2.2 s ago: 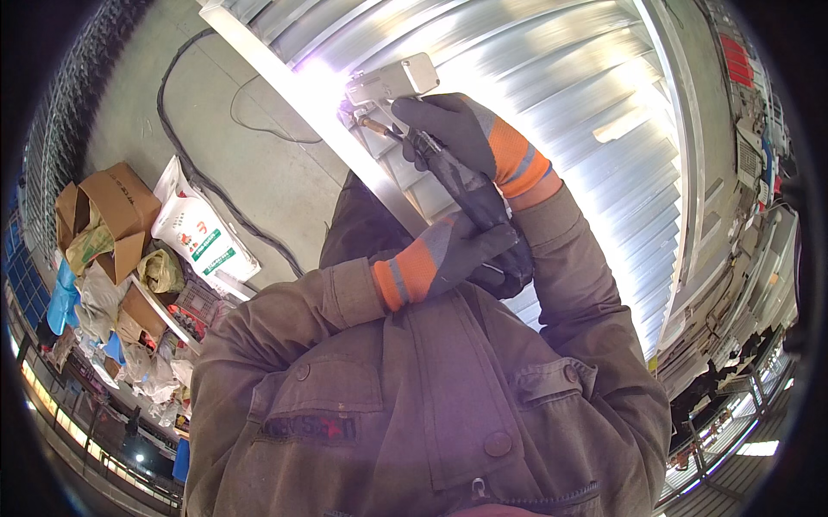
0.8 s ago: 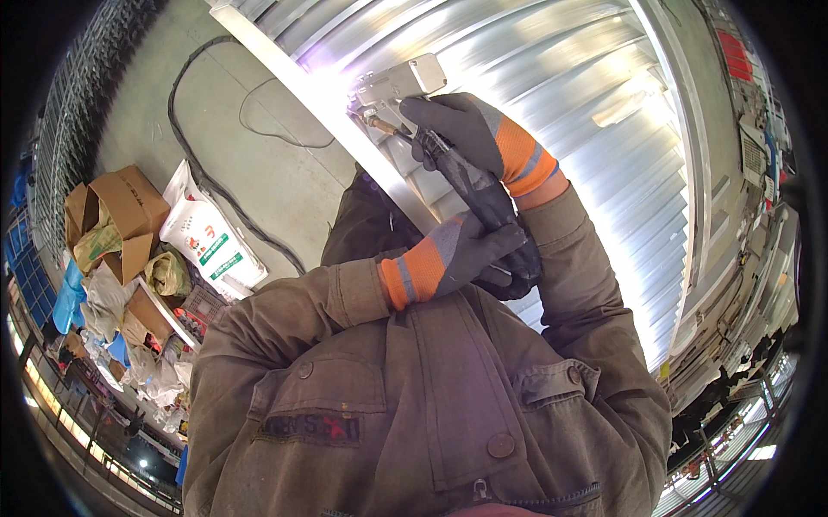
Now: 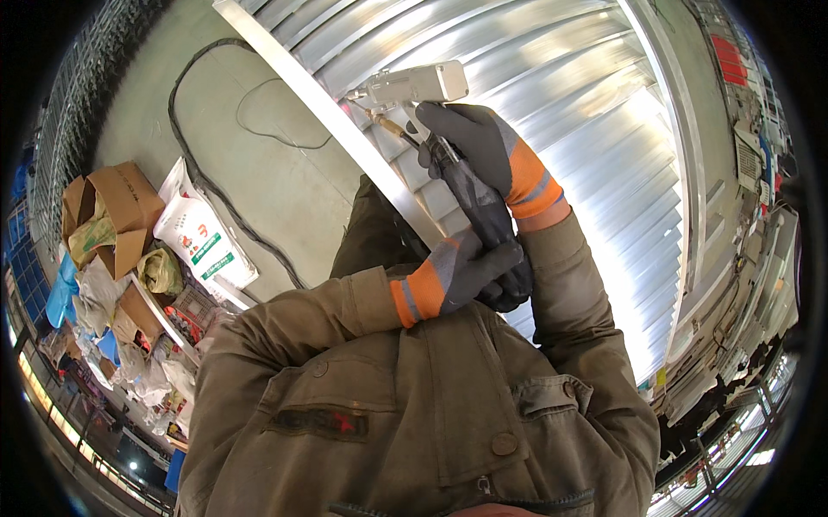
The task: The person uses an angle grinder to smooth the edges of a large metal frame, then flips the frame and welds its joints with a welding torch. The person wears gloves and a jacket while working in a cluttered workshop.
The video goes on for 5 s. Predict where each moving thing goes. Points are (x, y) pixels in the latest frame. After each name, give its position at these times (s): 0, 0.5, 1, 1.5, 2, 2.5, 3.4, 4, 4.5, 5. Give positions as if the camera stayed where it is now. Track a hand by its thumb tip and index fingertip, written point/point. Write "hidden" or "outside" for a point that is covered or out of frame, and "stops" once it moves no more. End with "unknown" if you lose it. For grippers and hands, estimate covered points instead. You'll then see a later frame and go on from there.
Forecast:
silver handheld laser welding gun: (419, 90) (408, 89) (405, 87) (412, 85) (414, 91) (420, 99) (430, 114) (447, 134) stops
left hand: (516, 252)/(517, 257) (504, 234)/(499, 233) (501, 228)/(502, 231) (504, 225)/(501, 228) (508, 231)/(507, 231) (514, 239)/(513, 233) (522, 260)/(522, 262) (531, 275)/(529, 278) (530, 265)/(529, 266) (529, 265)/(528, 271)
right hand: (428, 110)/(413, 132) (416, 104)/(406, 133) (409, 101)/(411, 138) (412, 99)/(406, 135) (417, 104)/(409, 139) (422, 111)/(412, 142) (433, 137)/(422, 155) (455, 151)/(438, 170) (448, 145)/(438, 172) (447, 144)/(436, 172)

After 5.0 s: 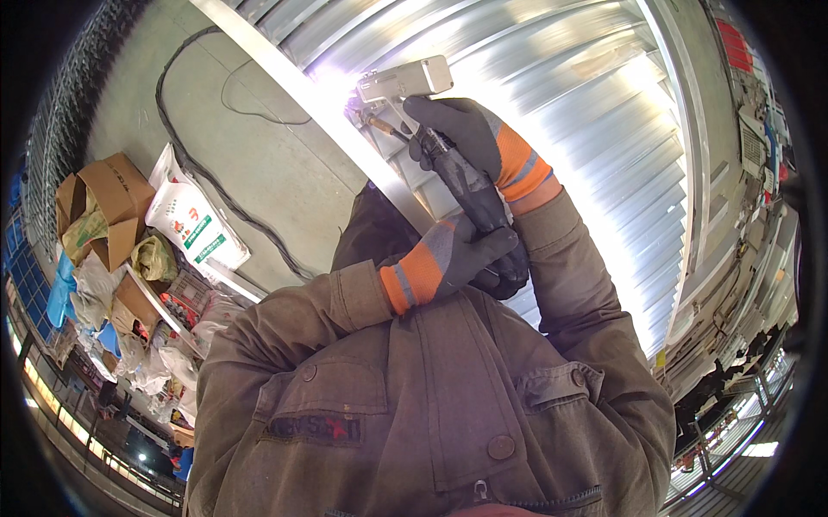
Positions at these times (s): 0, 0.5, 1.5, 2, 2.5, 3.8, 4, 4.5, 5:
silver handheld laser welding gun: (408, 85) (414, 93) (428, 106) (435, 115) (455, 133) (446, 131) (448, 134) (454, 143) (460, 154)
left hand: (512, 236)/(512, 243) (515, 245)/(514, 248) (524, 259)/(521, 259) (528, 267)/(526, 265) (536, 291)/(529, 286) (534, 276)/(531, 279) (535, 278)/(531, 279) (537, 284)/(534, 286) (540, 293)/(535, 297)
right hand: (409, 101)/(402, 134) (415, 107)/(407, 137) (433, 124)/(416, 146) (442, 132)/(431, 158) (467, 157)/(448, 175) (453, 149)/(432, 161) (456, 152)/(434, 163) (463, 164)/(441, 173) (468, 176)/(454, 198)

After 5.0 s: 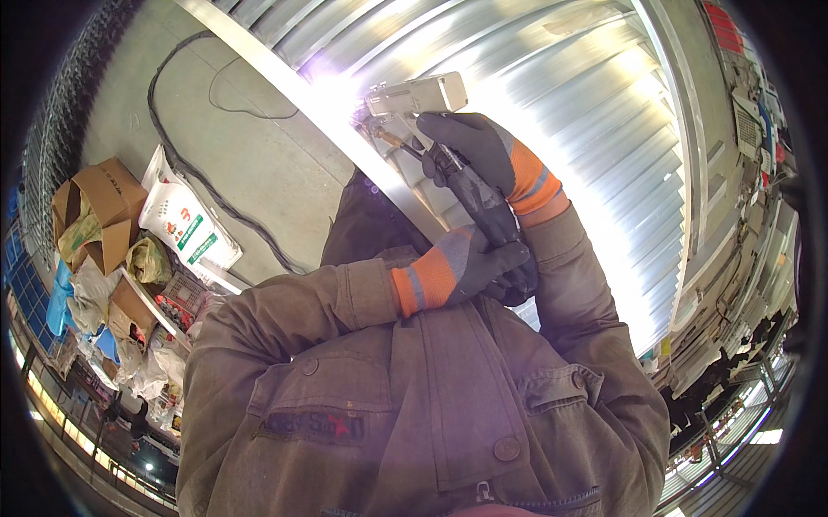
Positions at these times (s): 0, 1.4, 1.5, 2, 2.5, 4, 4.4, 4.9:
silver handheld laser welding gun: (419, 101) (436, 132) (437, 132) (438, 130) (443, 135) (478, 170) (528, 313) (611, 410)
left hand: (524, 251)/(520, 260) (526, 276)/(524, 278) (526, 275)/(524, 278) (528, 272)/(527, 279) (531, 278)/(529, 284) (538, 320)/(532, 314) (499, 391)/(495, 377) (540, 421)/(541, 403)
right hand: (426, 118)/(416, 147) (445, 152)/(431, 170) (444, 152)/(432, 169) (446, 150)/(435, 171) (450, 158)/(436, 174) (490, 210)/(468, 211) (513, 391)/(506, 347) (580, 463)/(584, 429)

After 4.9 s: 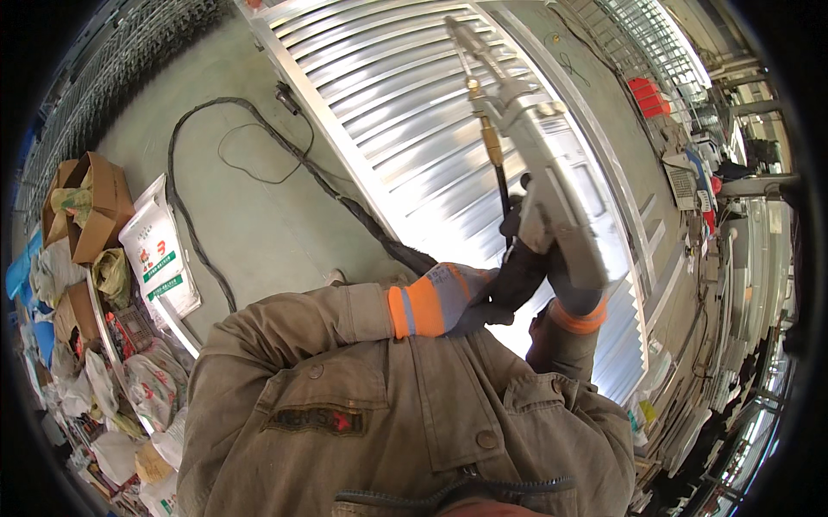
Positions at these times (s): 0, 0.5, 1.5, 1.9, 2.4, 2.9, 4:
silver handheld laser welding gun: (543, 174) (468, 142) (409, 131) (406, 131) (407, 131) (408, 132) (412, 140)
left hand: (506, 316)/(500, 301) (501, 275)/(495, 276) (469, 219)/(468, 229) (465, 218)/(465, 228) (465, 216)/(466, 227) (470, 213)/(469, 225) (477, 225)/(475, 237)
right hand: (550, 219)/(524, 183) (483, 173)/(466, 190) (425, 140)/(414, 160) (421, 138)/(410, 156) (422, 139)/(412, 160) (422, 140)/(412, 160) (427, 150)/(418, 171)

